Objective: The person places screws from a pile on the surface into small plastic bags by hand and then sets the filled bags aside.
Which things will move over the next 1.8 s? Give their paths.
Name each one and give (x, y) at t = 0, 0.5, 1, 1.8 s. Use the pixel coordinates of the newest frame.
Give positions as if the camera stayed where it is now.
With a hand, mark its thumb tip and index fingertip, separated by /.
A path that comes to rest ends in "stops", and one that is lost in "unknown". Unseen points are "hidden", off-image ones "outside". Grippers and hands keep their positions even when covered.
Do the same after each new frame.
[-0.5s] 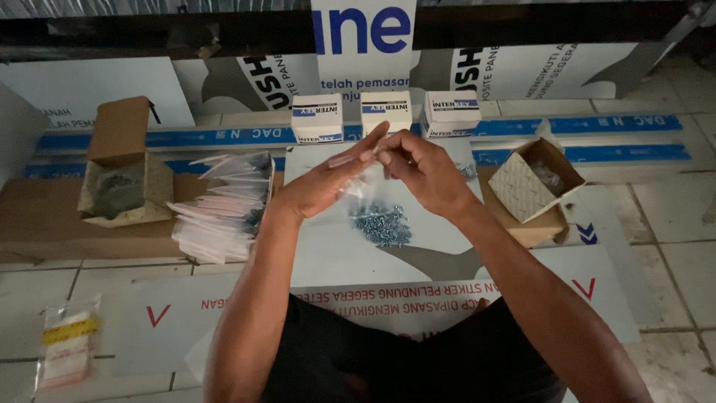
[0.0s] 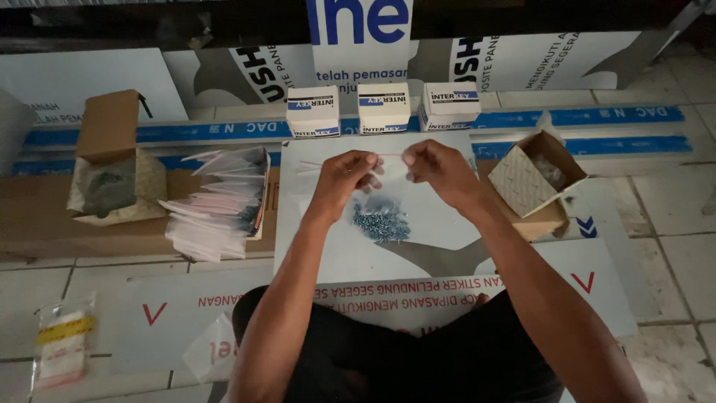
small clear zip bag with screws: (387, 184) (385, 192) (386, 189) (256, 125)
left hand: (375, 157)/(379, 159) (380, 175)/(382, 168) (376, 178)/(381, 175) (249, 118)/(253, 112)
right hand: (408, 157)/(406, 158) (397, 171)/(398, 171) (403, 178)/(397, 178) (478, 217)/(471, 204)

